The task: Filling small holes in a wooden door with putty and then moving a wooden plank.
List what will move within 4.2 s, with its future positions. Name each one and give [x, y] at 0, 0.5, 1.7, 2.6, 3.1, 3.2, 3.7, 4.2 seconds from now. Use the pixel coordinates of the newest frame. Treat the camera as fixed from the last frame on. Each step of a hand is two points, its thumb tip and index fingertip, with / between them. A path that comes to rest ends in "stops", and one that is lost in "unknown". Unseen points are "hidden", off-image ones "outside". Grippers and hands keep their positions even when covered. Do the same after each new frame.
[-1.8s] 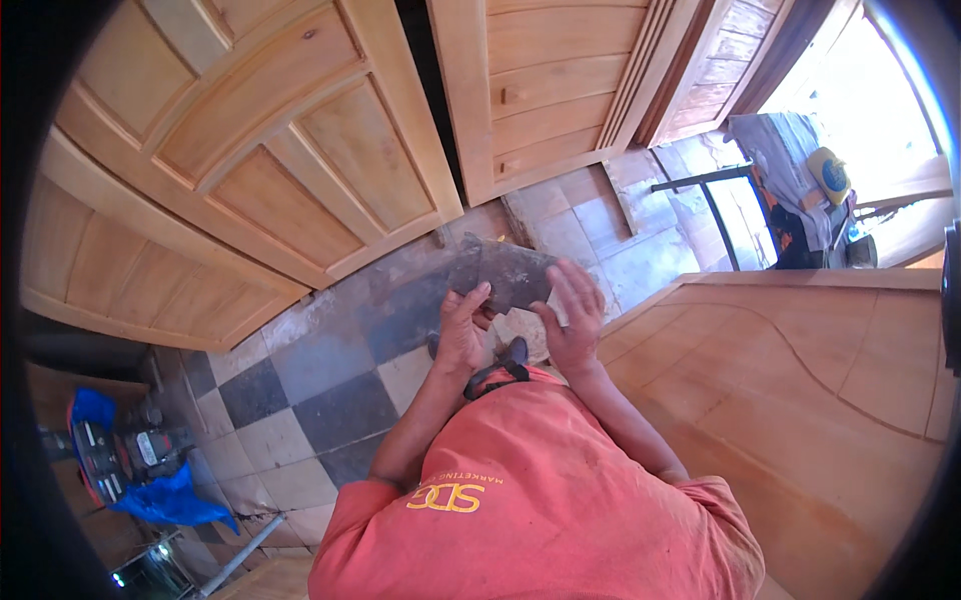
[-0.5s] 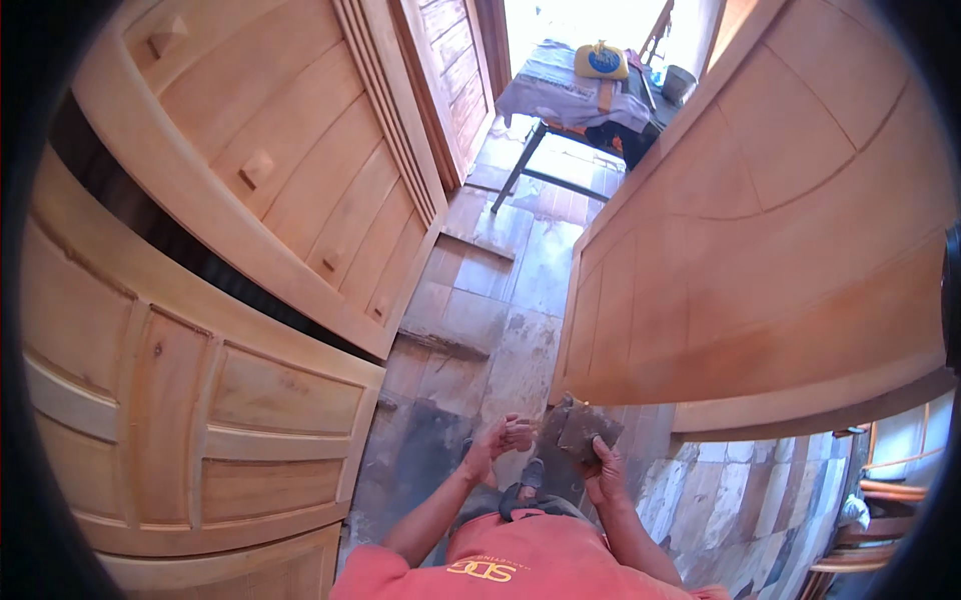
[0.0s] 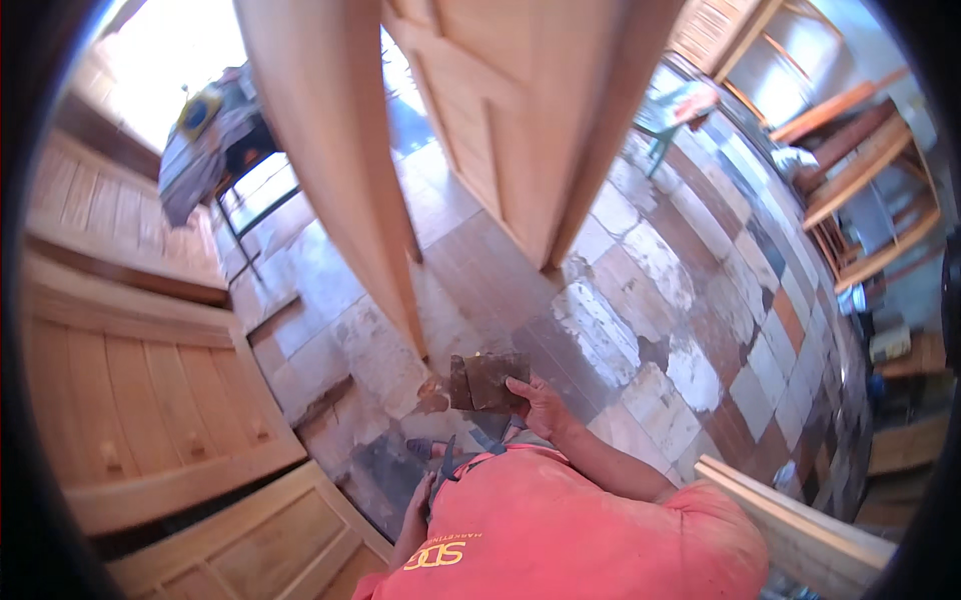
dark rectangular putty scraper: [490, 382] [678, 327] [738, 172] [636, 51] [579, 7] [572, 4] outside outside
left hand: [446, 472]/[446, 469] [488, 381]/[485, 378] [604, 229]/[596, 237] [618, 68]/[615, 75] [577, 8]/[577, 11] [571, 3]/[571, 6] outside outside
right hand: [518, 375]/[508, 363] [691, 333]/[686, 326] [748, 174]/[743, 175] [643, 50]/[641, 51] [588, 7]/[583, 7] [583, 5]/[577, 6] [607, 52]/[608, 56] [583, 5]/[581, 7]

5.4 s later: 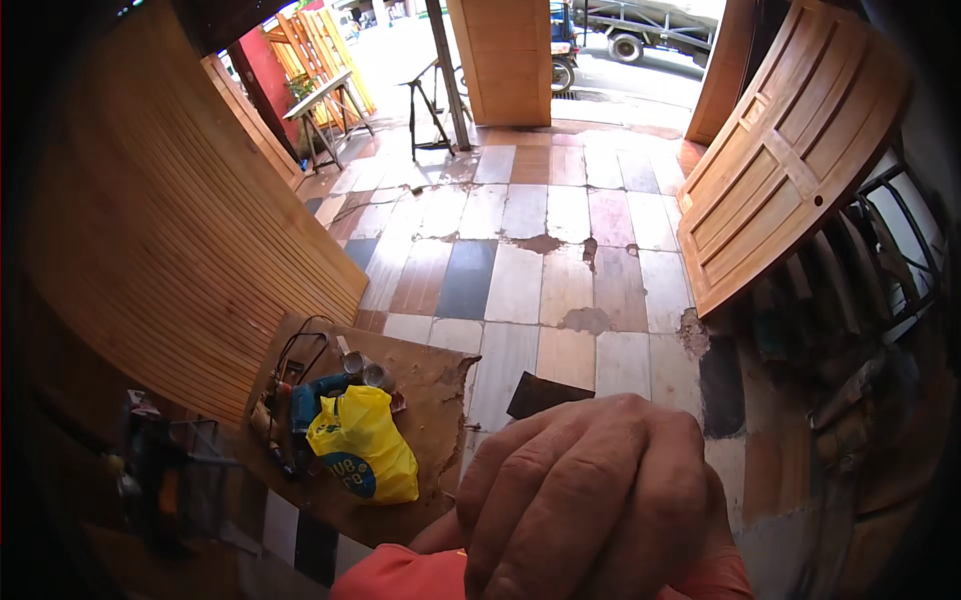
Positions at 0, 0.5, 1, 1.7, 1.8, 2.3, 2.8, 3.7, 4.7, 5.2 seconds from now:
dark rectangular putty scraper: [547, 399] [509, 325] [520, 232] [516, 240] stops
left hand: [532, 414]/[535, 409] [506, 331]/[507, 332] [513, 240]/[516, 242] stops
right hand: [769, 504]/outside [608, 338]/[615, 332] [677, 392]/[685, 402] [627, 180]/[616, 189] [623, 182]/[609, 192] [626, 180]/[610, 192] [635, 178]/[620, 189] [637, 175]/[620, 185] stops

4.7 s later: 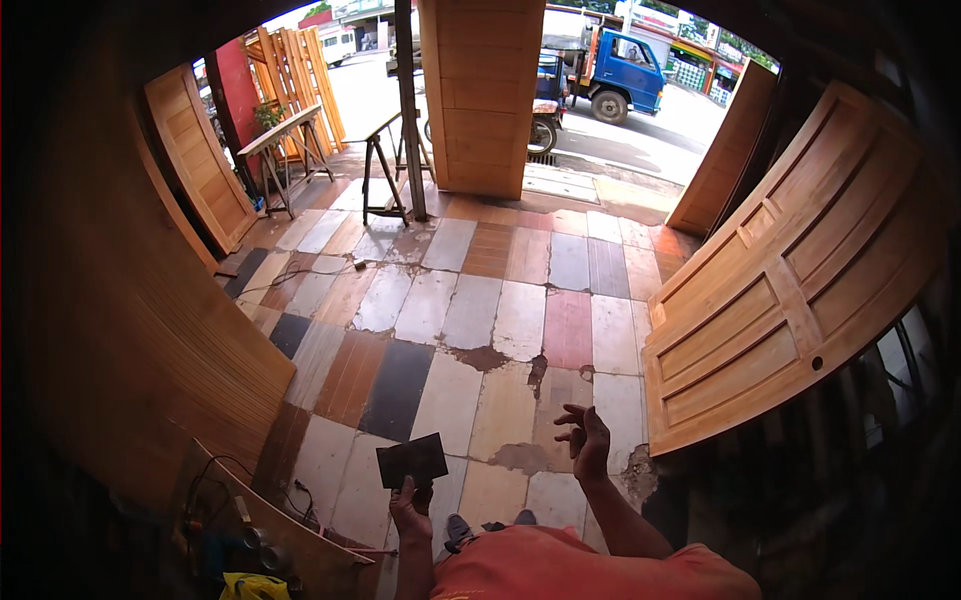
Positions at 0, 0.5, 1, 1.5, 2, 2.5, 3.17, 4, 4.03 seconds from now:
dark rectangular putty scraper: [411, 460] [416, 460] [420, 458] [420, 456] [419, 457] [428, 456] [411, 475] [329, 563] [328, 565]
left hand: [408, 474]/[407, 473] [412, 472]/[410, 468] [416, 470]/[415, 467] [415, 468]/[414, 466] [416, 470]/[413, 465] [423, 468]/[422, 466] [409, 488]/[410, 490] [328, 569]/[334, 573] [328, 571]/[334, 575]
right hand: [595, 405]/[568, 405] [605, 402]/[576, 401] [603, 403]/[575, 403] [602, 400]/[574, 400] [607, 399]/[578, 397] [620, 397]/[590, 395] [619, 402]/[588, 403] [493, 408]/[464, 422] [486, 408]/[457, 422]

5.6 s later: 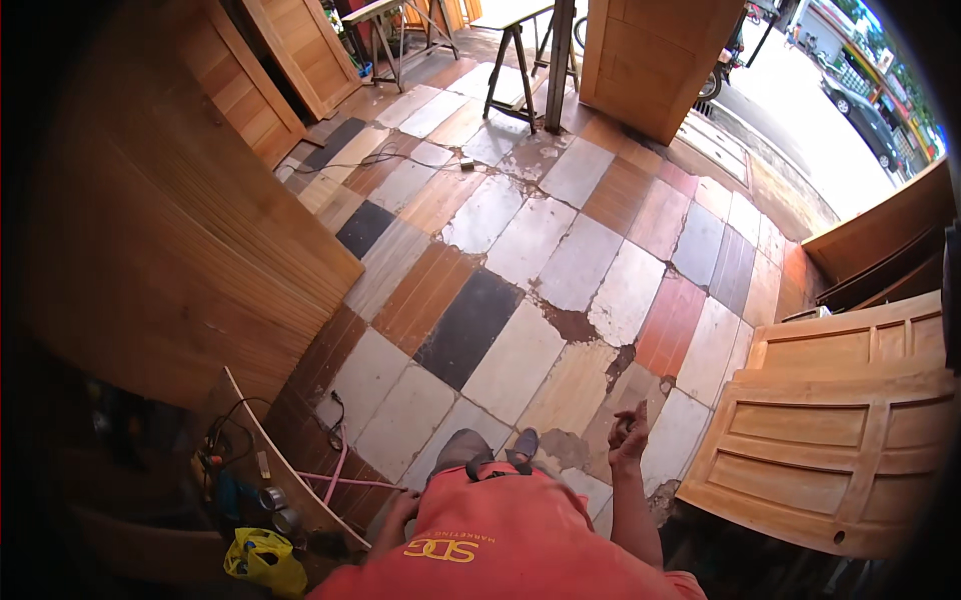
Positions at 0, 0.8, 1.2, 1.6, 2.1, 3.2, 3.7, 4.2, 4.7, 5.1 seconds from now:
left hand: [427, 490]/[425, 491] [446, 308]/[443, 311] [462, 269]/[459, 273] [439, 248]/[436, 256] [443, 163]/[443, 168] [456, 134]/[454, 139] [442, 118]/[441, 123] [394, 154]/[394, 160] [386, 128]/[386, 134] [404, 153]/[406, 160]
right hand: [642, 399]/[617, 414] [583, 399]/[583, 406] [576, 334]/[580, 337] [602, 17]/[610, 10] outside [543, 64]/[548, 69] [549, 117]/[558, 129] [492, 94]/[501, 98] [500, 118]/[508, 122] [477, 80]/[482, 86]

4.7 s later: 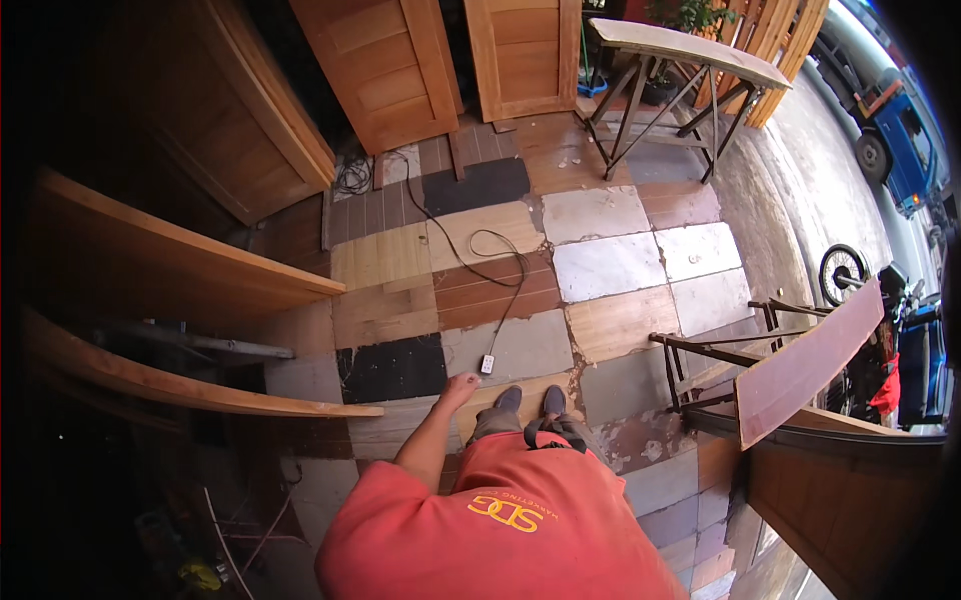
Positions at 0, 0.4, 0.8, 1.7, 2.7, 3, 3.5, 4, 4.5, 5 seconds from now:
sawhorse with reddish-brown plank top: [814, 364] [814, 364] [814, 364] [814, 364] [822, 352] [821, 338] [820, 335] [820, 335] [820, 335] [830, 336]
left hand: [480, 376]/[476, 376] [467, 436]/[463, 442] [469, 421]/[463, 427] [464, 368]/[461, 372] [526, 306]/[522, 310] [531, 281]/[527, 284] [568, 253]/[563, 256] [584, 260]/[579, 262] [710, 306]/[700, 310] [770, 350]/[770, 336]
right hand: [607, 486]/[615, 482] [652, 415]/[653, 413] [640, 421]/[646, 416] [628, 458]/[625, 458] [745, 420]/[735, 416] [740, 402]/[729, 396] [720, 407]/[703, 390] [665, 444]/[648, 433] [749, 420]/[742, 428] [754, 409]/[741, 413]

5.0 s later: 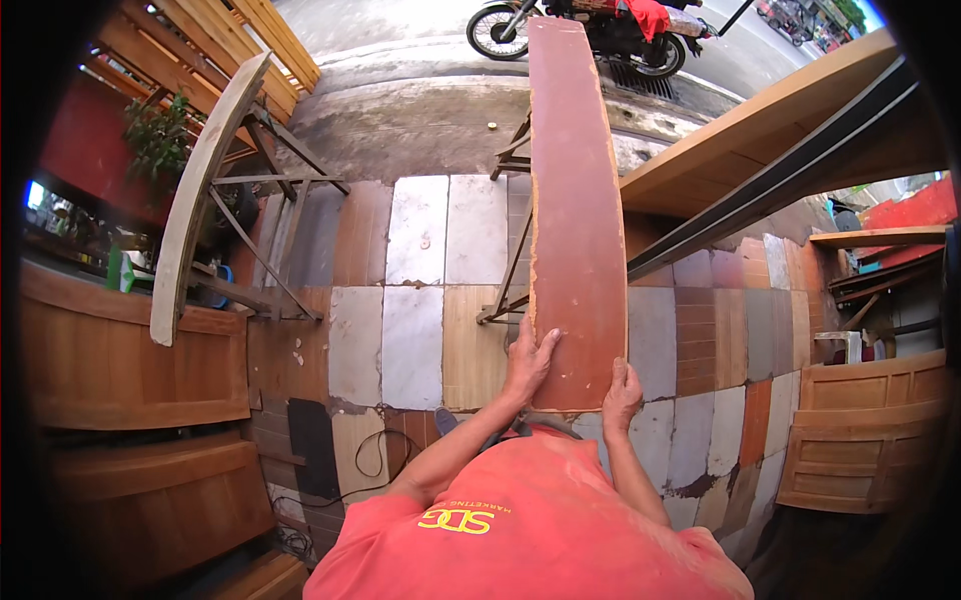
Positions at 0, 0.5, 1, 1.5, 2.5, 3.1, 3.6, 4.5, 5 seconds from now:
sawhorse with reddish-brown plank top: [577, 207] [574, 175] [571, 172] [636, 128] stops
sawhorse with worn white plank top: [198, 183] [198, 183] [198, 183] [198, 183] [198, 183] [203, 177] [209, 160] [223, 153] [212, 161]
left hand: [555, 327]/[537, 304] [552, 275]/[539, 258] [421, 356]/[418, 351] [308, 409]/[322, 415] [162, 375]/[179, 375] [162, 344]/[173, 358] [165, 328]/[175, 344] [165, 283]/[179, 295] [166, 281]/[181, 288]
right hand: [618, 356]/[615, 361] [618, 306]/[611, 317] [641, 349]/[621, 354] [494, 416]/[501, 421] [265, 213]/[276, 214] [222, 141]/[228, 149] [223, 128]/[225, 133] [277, 113]/[283, 124] [335, 209]/[348, 222]

